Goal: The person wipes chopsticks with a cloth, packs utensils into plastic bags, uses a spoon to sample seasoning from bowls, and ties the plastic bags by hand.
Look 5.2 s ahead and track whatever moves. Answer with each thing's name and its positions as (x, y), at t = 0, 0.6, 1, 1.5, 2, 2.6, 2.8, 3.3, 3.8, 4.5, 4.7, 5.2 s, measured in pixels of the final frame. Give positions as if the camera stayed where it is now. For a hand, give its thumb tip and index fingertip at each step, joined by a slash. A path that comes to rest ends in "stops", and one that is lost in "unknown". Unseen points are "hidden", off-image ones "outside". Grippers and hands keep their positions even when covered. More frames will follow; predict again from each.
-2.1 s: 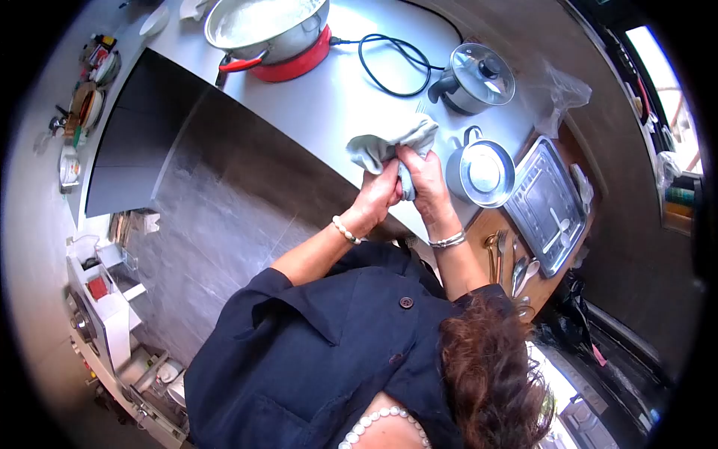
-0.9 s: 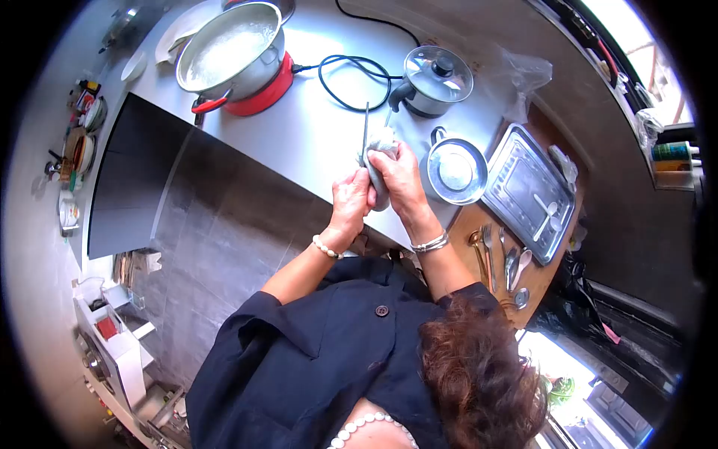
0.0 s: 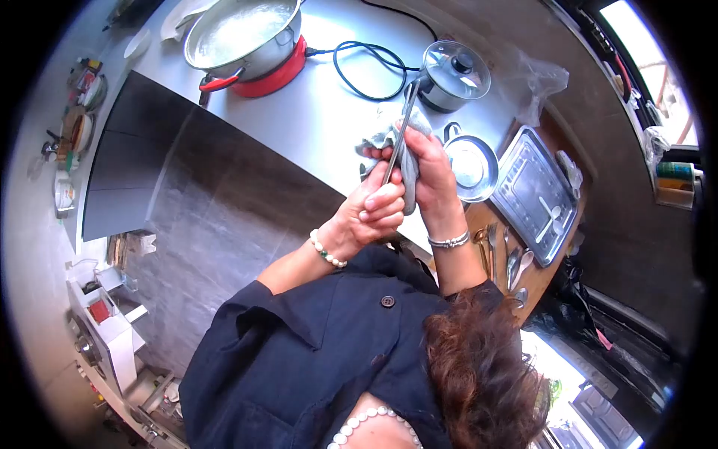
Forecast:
light grey cloth: (397, 140) (405, 143) (390, 163) (373, 207) (397, 159) stops
pair of metal chopsticks: (401, 132) (411, 112) (416, 101) (352, 133) (338, 126) (547, 220) (554, 267) (626, 289) (643, 293) (641, 314) (583, 285) (565, 292)
clear plastic bag: (541, 85) (541, 85) (541, 85) (541, 85) (541, 85) (541, 85) (542, 83) (618, 154) (592, 221) (567, 255) (572, 261) (566, 254)
left hand: (384, 162)/(396, 179) (394, 161)/(401, 181) (358, 122)/(394, 117) (364, 115)/(389, 128) (330, 92)/(350, 96) (541, 89)/(548, 74) (532, 67)/(542, 59) (621, 117)/(617, 112) (597, 174)/(609, 158) (597, 203)/(597, 208) (598, 208)/(597, 215) (561, 285)/(559, 292)
right hand: (409, 123)/(392, 134) (415, 108)/(400, 109) (388, 138)/(380, 135) (363, 177)/(358, 184) (399, 146)/(414, 125) (511, 237)/(503, 238) (513, 280)/(510, 273) (582, 258)/(592, 252) (610, 258)/(610, 255) (613, 288)/(610, 286) (545, 277)/(540, 272) (548, 258)/(547, 248)

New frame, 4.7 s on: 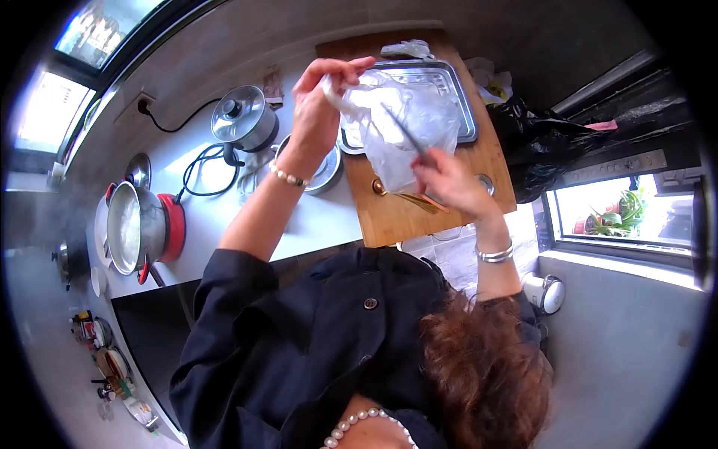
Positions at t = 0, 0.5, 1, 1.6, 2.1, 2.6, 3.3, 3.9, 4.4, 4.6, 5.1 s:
pair of metal chopsticks: (408, 137) (426, 160) (401, 131) (379, 107) (391, 111) (408, 116) (408, 116) (408, 116) hidden hidden hidden
clear plastic bag: (406, 126) (416, 122) (411, 114) (398, 107) (393, 97) (399, 106) (399, 94) (408, 124) stops
pink spoon: (451, 165) (451, 165) (451, 165) (451, 165) (451, 165) (448, 158) (466, 156) (470, 161) stops
left hand: (342, 70)/(346, 75) (395, 165)/(398, 174) (332, 82)/(333, 78) (321, 105)/(329, 98) (313, 80)/(321, 71) (312, 90)/(319, 72) (370, 84)/(378, 74) (383, 123)/(396, 120) (395, 168)/(404, 165) (386, 144)/(396, 140) (403, 174)/(409, 171)
right hand: (419, 164)/(414, 165) (413, 145)/(401, 139) (453, 126)/(452, 127) (404, 118)/(401, 112) (465, 166)/(467, 165) (458, 173)/(463, 171) (467, 173)/(472, 171) (456, 185)/(457, 182) (448, 182)/(459, 184) (433, 186)/(453, 186) (438, 198)/(441, 202)

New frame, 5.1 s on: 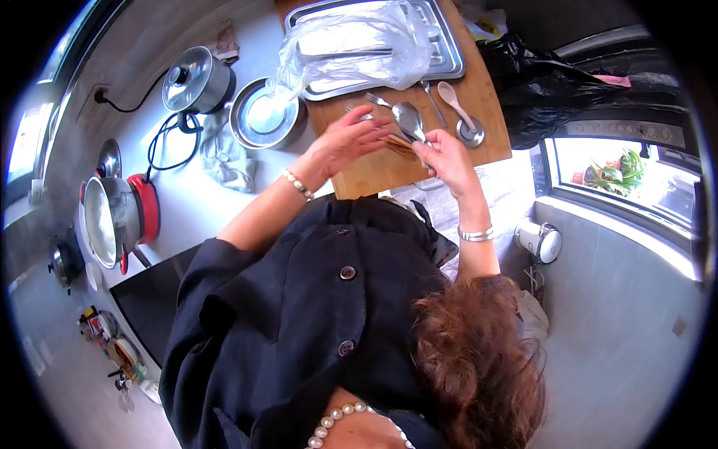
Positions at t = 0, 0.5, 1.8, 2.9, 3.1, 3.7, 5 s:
steel soup spoon: (409, 123) (387, 138) (390, 135) (357, 122) (322, 66) (294, 96) (295, 133)
steel soup spoon: (413, 126) (407, 135) (420, 100) stops
white plastic spoon: hidden hidden hidden hidden (423, 31) (423, 31) (394, 24)
left hand: (371, 119)/(380, 115) (362, 112)/(401, 116) (367, 115)/(408, 119) (358, 112)/(365, 105) (321, 56)/(329, 46) (294, 86)/(309, 83) (298, 131)/(297, 122)
right hand: (415, 145)/(420, 148) (418, 154)/(415, 159) (406, 155)/(402, 163) (423, 139)/(424, 143) (446, 115)/(447, 112) (432, 108)/(437, 106) (410, 29)/(402, 24)

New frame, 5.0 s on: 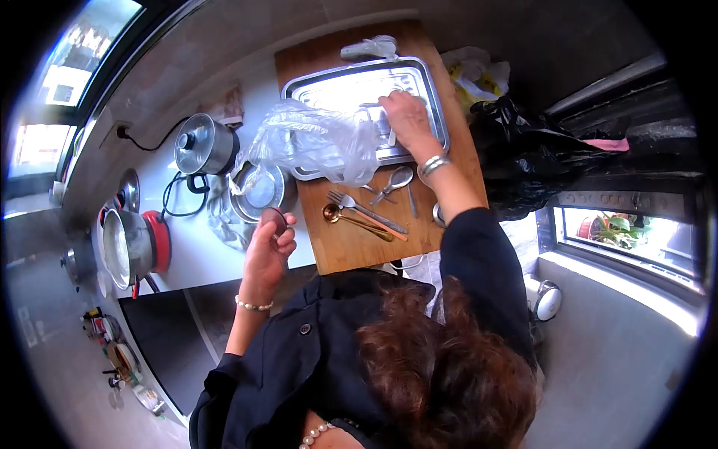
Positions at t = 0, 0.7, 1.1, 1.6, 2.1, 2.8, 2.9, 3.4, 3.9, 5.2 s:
pink spoon: hidden (428, 179) (431, 187) (431, 187) (427, 184) (323, 226) (315, 230) (297, 237) (298, 239) hidden
steel soup spoon: (274, 222) (278, 219) (278, 220) (276, 211) (295, 218) (315, 229) (310, 234) (289, 235) (290, 238) (295, 226)
fork with orange handle: (367, 213) (367, 213) (367, 213) (367, 213) (367, 213) (367, 213) (367, 213) (367, 213) (352, 208) (319, 238)
gold spoons: (353, 220) (353, 220) (353, 220) (353, 220) (353, 220) (353, 220) (353, 220) (353, 220) (339, 216) (285, 230)
white plastic spoon: (376, 104) (410, 117) stops
left hand: (275, 223)/(275, 213) (281, 214)/(280, 205) (279, 213)/(283, 209) (277, 215)/(286, 216) (290, 208)/(310, 206) (310, 217)/(327, 211) (306, 222)/(325, 218) (289, 228)/(301, 227) (289, 233)/(301, 231) (295, 222)/(308, 210)
right hand: (392, 109)/(385, 102) (436, 198)/(438, 194) (446, 283)/(422, 254) outside (437, 201)/(446, 190) (328, 248)/(330, 234) (320, 257)/(320, 241) (363, 209)/(373, 192) (361, 228)/(368, 219) (297, 252)/(315, 222)

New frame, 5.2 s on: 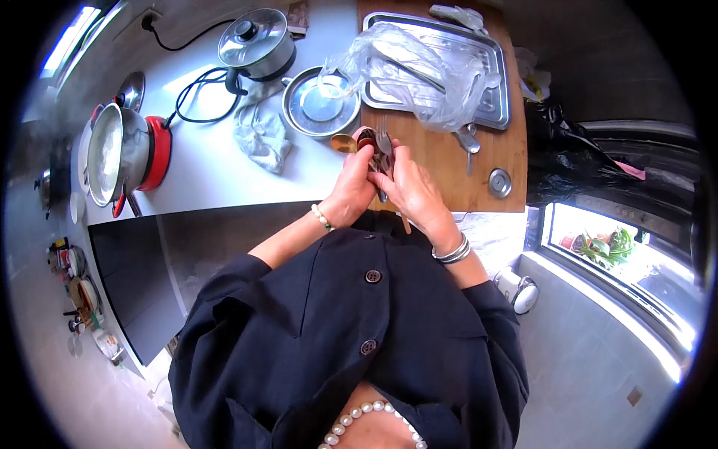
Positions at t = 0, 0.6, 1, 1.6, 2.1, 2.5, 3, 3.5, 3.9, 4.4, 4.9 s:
clear plastic bag: (415, 74) (415, 74) (415, 74) (415, 74) (414, 75) (424, 80) (431, 91) (424, 82) (426, 85) (436, 79) (435, 82)
steel soup spoon: (368, 148) (400, 155) (404, 153) (416, 115) (398, 121) hidden hidden hidden hidden hidden hidden
fork with orange handle: (389, 168) (408, 182) (414, 182) (433, 135) (415, 140) (418, 129) (420, 116) (448, 104) (429, 94) (409, 83) (415, 86)
gold spoons: (357, 149) (379, 148) (387, 144) (413, 97) (393, 116) (415, 88) (417, 79) (444, 79) (429, 76) (412, 74) (409, 75)
left hand: (371, 144)/(387, 135) (398, 153)/(405, 133) (401, 153)/(410, 153) (341, 74)/(343, 48) (366, 52)/(366, 38) (385, 64)/(392, 54) (372, 74)/(375, 61) (355, 62)/(356, 44) (325, 79)/(341, 65) (368, 24)/(382, 13) (349, 23)/(360, 11)
right hand: (375, 174)/(398, 148) (387, 177)/(383, 166) (397, 171)/(391, 146) (411, 102)/(404, 113) (388, 120)/(386, 130) (433, 110)/(450, 113) (411, 79)/(407, 87) (444, 73)/(437, 77) (445, 68)/(446, 79) (429, 73)/(417, 76) (513, 172)/(526, 163)

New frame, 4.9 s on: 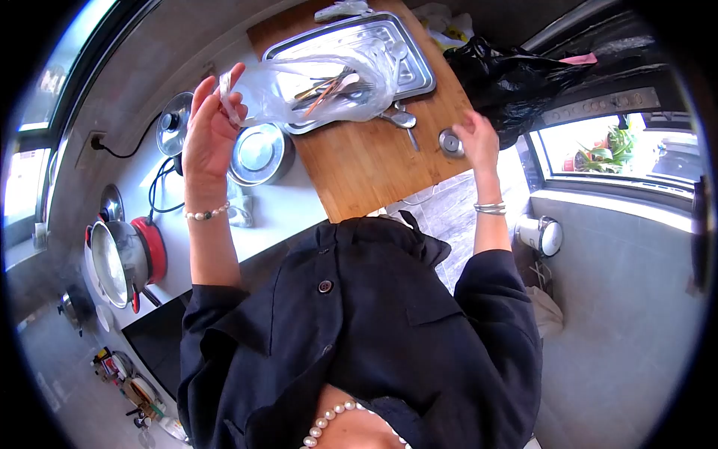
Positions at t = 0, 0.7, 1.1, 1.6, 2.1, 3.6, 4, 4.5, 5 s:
clear plastic bag: (325, 88) (324, 97) (324, 97) (324, 97) (324, 97) (317, 88) (321, 83) (300, 69) (327, 198)
round steel lid: (452, 143) (438, 137) (362, 155) (374, 146) (343, 162) (305, 85) (309, 85) (273, 124) hidden
left hand: (212, 93)/(214, 78) (207, 120)/(200, 104) (334, 149)/(341, 136) (312, 142)/(328, 133) (325, 156)/(326, 139) (220, 82)/(220, 62) (233, 69)/(236, 50) (150, 28)/outside (288, 170)/(296, 152)
right hand: (455, 126)/(463, 110) (445, 132)/(441, 133) (366, 144)/(356, 142) (378, 137)/(378, 126) (353, 144)/(361, 134) (386, 57)/(384, 45) (388, 62)/(388, 65) outside (320, 190)/(312, 173)

